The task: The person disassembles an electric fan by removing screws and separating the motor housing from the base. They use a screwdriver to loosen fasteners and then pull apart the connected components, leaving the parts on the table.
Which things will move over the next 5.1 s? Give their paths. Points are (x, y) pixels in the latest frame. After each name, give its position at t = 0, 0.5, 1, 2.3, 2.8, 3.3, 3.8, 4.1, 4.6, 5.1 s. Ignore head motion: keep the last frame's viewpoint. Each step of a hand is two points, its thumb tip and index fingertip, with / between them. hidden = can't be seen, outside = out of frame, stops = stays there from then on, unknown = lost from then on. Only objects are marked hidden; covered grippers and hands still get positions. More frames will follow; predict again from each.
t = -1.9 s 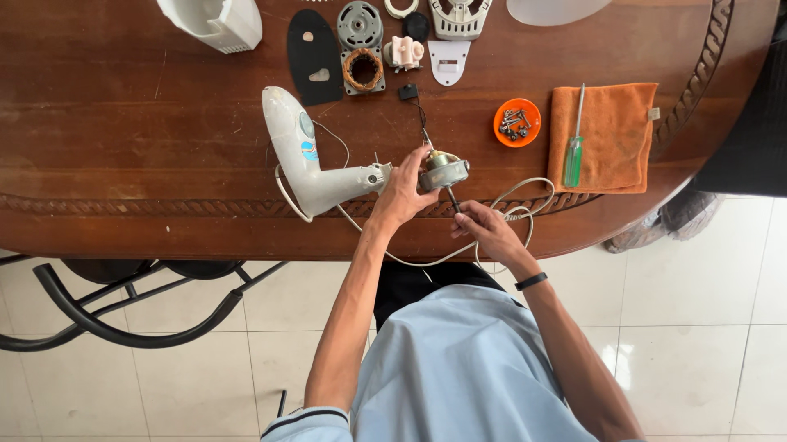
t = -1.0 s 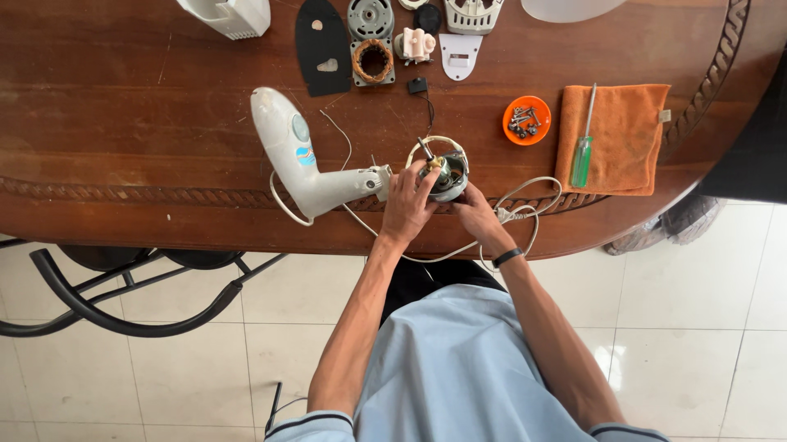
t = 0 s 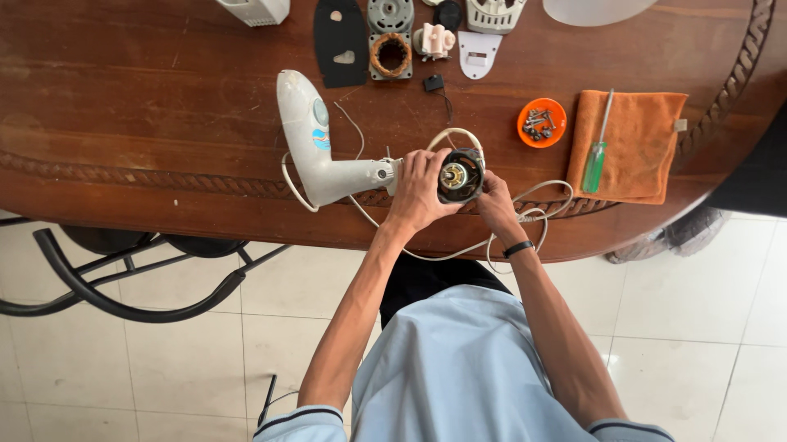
white plastic fan base: (316, 153) (316, 153) (316, 153) (322, 158) (318, 158) (316, 162) (318, 164) stops
small black capacitor with wires: (433, 83) (433, 83) (433, 83) (433, 83) (433, 83) (433, 83) (433, 83) (433, 83) (433, 83) (469, 100)
left hand: (459, 207)/(448, 151) (465, 208)/(449, 147) (446, 176)/(445, 152) (441, 155)/(449, 145) (429, 157)/(444, 153) (442, 143)/(446, 137) (439, 168)/(449, 154) (456, 191)/(449, 160) (465, 201)/(450, 168) (460, 201)/(446, 169)
right hand: (468, 183)/(463, 175) (462, 175)/(470, 163) (467, 178)/(464, 161) (482, 172)/(468, 163) (480, 170)/(468, 157) (473, 184)/(464, 160) (477, 179)/(480, 149) (481, 172)/(479, 154) (510, 149)/(472, 161) (511, 116)/(508, 125)

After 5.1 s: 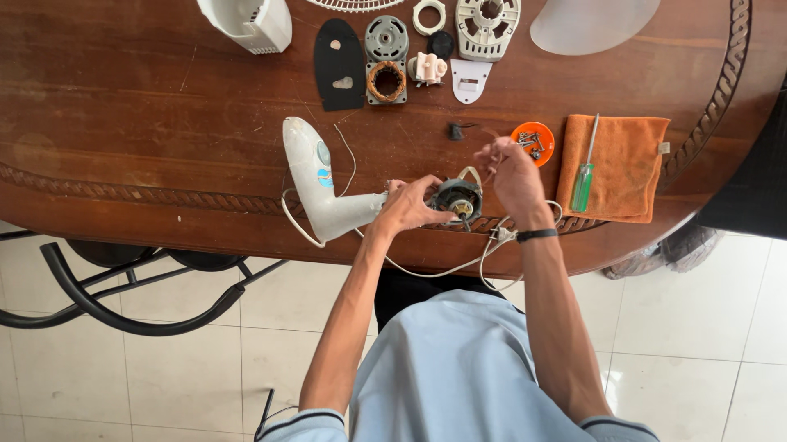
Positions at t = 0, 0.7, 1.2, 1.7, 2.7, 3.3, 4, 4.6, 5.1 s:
metal motor housing with rotor shaft: (457, 201) (457, 179) (458, 174) (451, 183) (449, 184) (457, 182) (463, 189) stops
white plastic fan base: (318, 192) (317, 183) (319, 184) (312, 189) (309, 193) (318, 198) (322, 205) (320, 211) (317, 204)
small black capacitor with wires: (456, 131) (497, 195) (512, 220) (508, 228) stops
left hand: (454, 223)/(441, 190) (454, 195)/(439, 167) (454, 182)/(439, 161) (440, 165)/(438, 168) (433, 175)/(438, 169) (457, 190)/(444, 167) (461, 207)/(449, 171) (472, 216)/(451, 172) (464, 183)/(454, 170)
right hand: (502, 141)/(499, 150) (550, 205)/(536, 195) (505, 209)/(492, 201) (511, 203)/(493, 201) (451, 201)/(459, 186) (458, 199)/(468, 178) (466, 208)/(468, 179) (472, 211)/(473, 178) (477, 187)/(469, 184)

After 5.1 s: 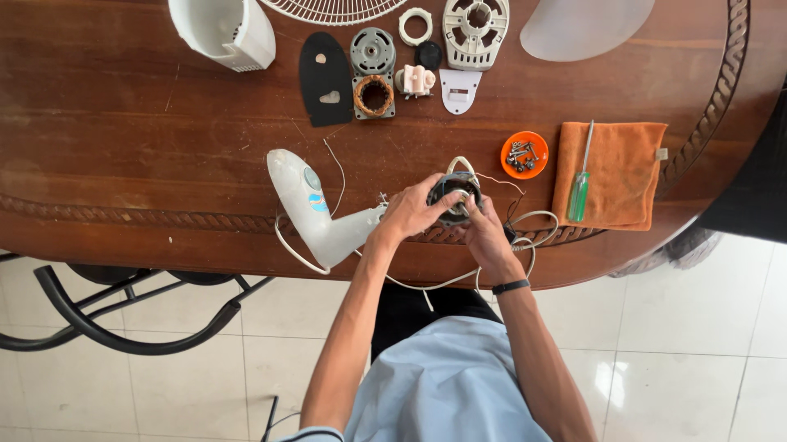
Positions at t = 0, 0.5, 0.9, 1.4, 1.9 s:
metal motor housing with rotor shaft: (455, 198) (435, 188) (418, 194) stops
white plastic fan base: (310, 219) (290, 216) (276, 223) stops
copper-wound stator: (374, 96) (374, 96) (374, 96) (374, 96) (372, 113)
left hand: (459, 196)/(449, 179) (438, 179)/(432, 172) (417, 180)/(419, 178) (415, 180)/(417, 187) (415, 179)/(415, 189)
right hand: (473, 197)/(465, 193) (464, 186)/(459, 190) (418, 138)/(425, 126) (386, 148)/(389, 84) (389, 149)/(391, 96)

